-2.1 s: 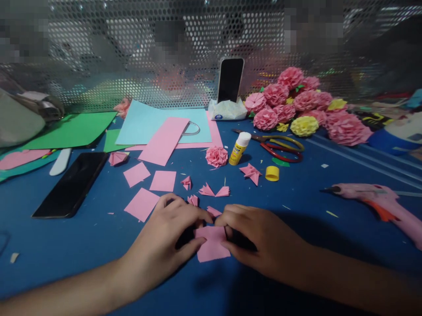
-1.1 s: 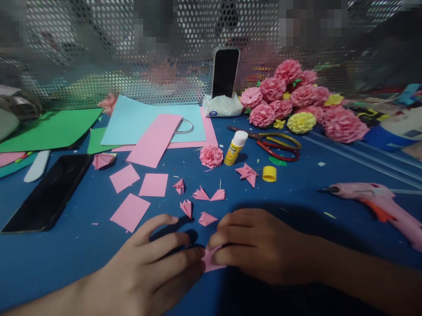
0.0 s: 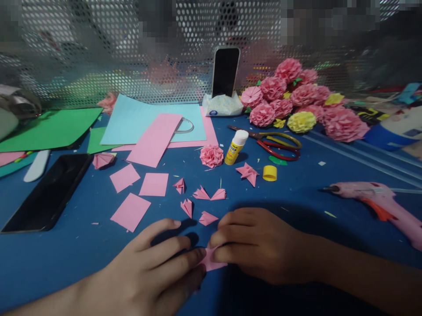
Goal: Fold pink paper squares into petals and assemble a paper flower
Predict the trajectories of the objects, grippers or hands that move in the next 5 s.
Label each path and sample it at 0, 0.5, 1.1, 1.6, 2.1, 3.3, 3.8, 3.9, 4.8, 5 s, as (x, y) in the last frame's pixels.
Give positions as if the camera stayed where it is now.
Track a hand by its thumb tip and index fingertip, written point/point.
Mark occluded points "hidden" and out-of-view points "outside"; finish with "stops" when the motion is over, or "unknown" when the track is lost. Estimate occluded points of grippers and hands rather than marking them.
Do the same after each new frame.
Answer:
small pink origami paper: (211, 259) (212, 258) (207, 256) (210, 259) (210, 261) (211, 270) stops
left hand: (202, 272)/(207, 268) (201, 280)/(211, 268) (210, 309)/(209, 269) (204, 300)/(212, 269) (210, 286)/(208, 250) (204, 259)/(201, 252) (198, 250)/(196, 264) (199, 253)/(201, 262) (203, 271)/(203, 278) (204, 273)/(207, 278)
right hand: (228, 255)/(217, 260) (227, 257)/(217, 261) (216, 265)/(204, 257) (239, 276)/(252, 298) (213, 271)/(220, 251) (216, 260)/(210, 243) (221, 250)/(216, 258) (223, 256)/(214, 259) (226, 268)/(220, 270) (226, 272)/(220, 271)

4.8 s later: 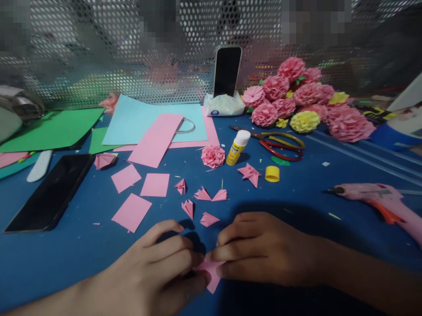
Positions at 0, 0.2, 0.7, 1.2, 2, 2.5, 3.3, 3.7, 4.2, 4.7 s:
small pink origami paper: (212, 270) (212, 270) (211, 270) (211, 273) (210, 274) (207, 256) (207, 272) (208, 272) (208, 267) (203, 256)
left hand: (204, 273)/(204, 281) (205, 276)/(208, 280) (200, 281)/(212, 281) (189, 299)/(209, 283) (195, 293)/(188, 277) (203, 258)/(187, 254) (197, 258)/(198, 259) (194, 280)/(204, 265) (186, 307)/(185, 281) outside/(189, 297)
right hand: (227, 271)/(221, 272) (227, 275)/(221, 274) (227, 273)/(220, 274) (222, 275)/(210, 262) (214, 298)/(225, 257) (221, 254)/(228, 262) (220, 257)/(211, 257) (223, 268)/(214, 259) (235, 269)/(250, 280) (220, 253)/(226, 254)

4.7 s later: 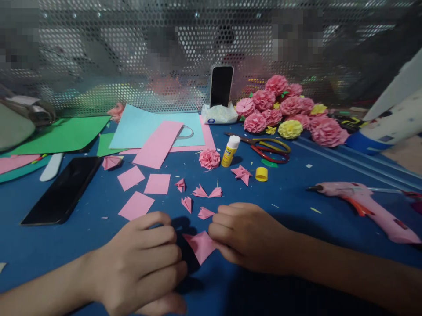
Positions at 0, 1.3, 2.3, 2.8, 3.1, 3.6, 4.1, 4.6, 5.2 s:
small pink origami paper: (200, 245) (207, 248) (205, 249) (203, 245) (204, 246) (205, 245) (205, 247) (207, 246) (227, 266)
left hand: (192, 294)/(188, 273) (188, 297)/(199, 278) (198, 295)/(199, 261) (195, 283)/(198, 262) (197, 287)/(199, 260) (192, 293)/(203, 260) (190, 294)/(200, 271) (189, 299)/(200, 277) outside/(224, 306)
right hand: (215, 242)/(220, 243) (206, 261)/(211, 245) (206, 275)/(206, 240) (211, 249)/(218, 253) (212, 249)/(218, 254) (215, 249)/(217, 251) (233, 267)/(224, 274) (216, 255)/(210, 248) (221, 243)/(221, 247)

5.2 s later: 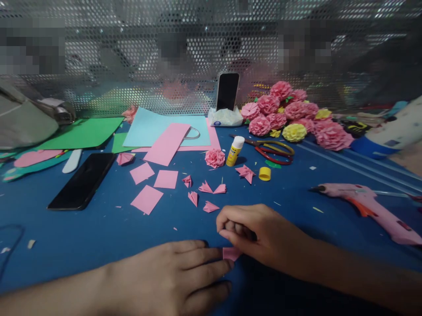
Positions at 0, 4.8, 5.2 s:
small pink origami paper: (230, 254) (219, 230) (221, 230)
right hand: (226, 233)/(225, 237) (218, 234)/(212, 223) (218, 223)/(219, 228)

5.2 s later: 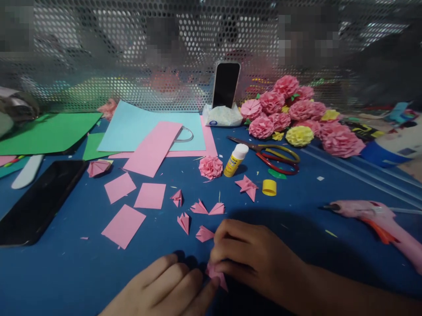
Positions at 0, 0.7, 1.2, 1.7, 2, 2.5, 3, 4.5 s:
small pink origami paper: (217, 275) (213, 262) (212, 263) (213, 264) (216, 267) (215, 271) (213, 263) (212, 261)
left hand: (199, 296)/(220, 281) (189, 280)/(209, 274) (186, 281)/(204, 272) (185, 286)/(202, 279) (191, 290)/(203, 280) (198, 306)/(209, 276) (198, 302)/(217, 277) (193, 299)/(214, 281)
right hand: (213, 266)/(214, 268) (227, 271)/(219, 277) (230, 277)/(219, 281) (231, 277)/(220, 281) (236, 279)/(224, 285) (217, 282)/(221, 273) (220, 266)/(224, 270) (220, 259)/(220, 261)

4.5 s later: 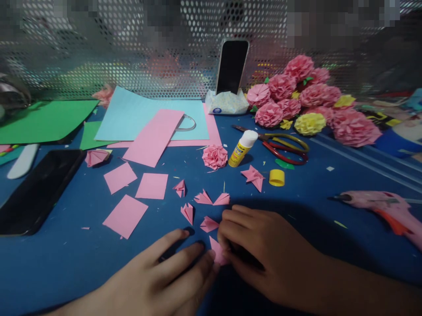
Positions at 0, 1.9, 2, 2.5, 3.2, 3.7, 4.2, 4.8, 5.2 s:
small pink origami paper: (218, 252) (223, 252) (223, 252) (218, 256) (219, 269) (219, 278) (214, 276) (216, 272) (216, 271)
left hand: (199, 290)/(221, 272) (204, 286)/(225, 268) (205, 284)/(226, 268) (193, 297)/(208, 280) (200, 307)/(223, 277) (194, 299)/(216, 278) (200, 314)/(214, 289) (189, 281)/(211, 273) (191, 286)/(208, 279)
right hand: (226, 250)/(226, 252) (250, 270)/(240, 277) (242, 265)/(238, 273) (228, 261)/(231, 261) (228, 263)/(224, 255) (214, 255)/(214, 257) (220, 267)/(220, 266) (220, 266)/(220, 264) (223, 268)/(220, 266)

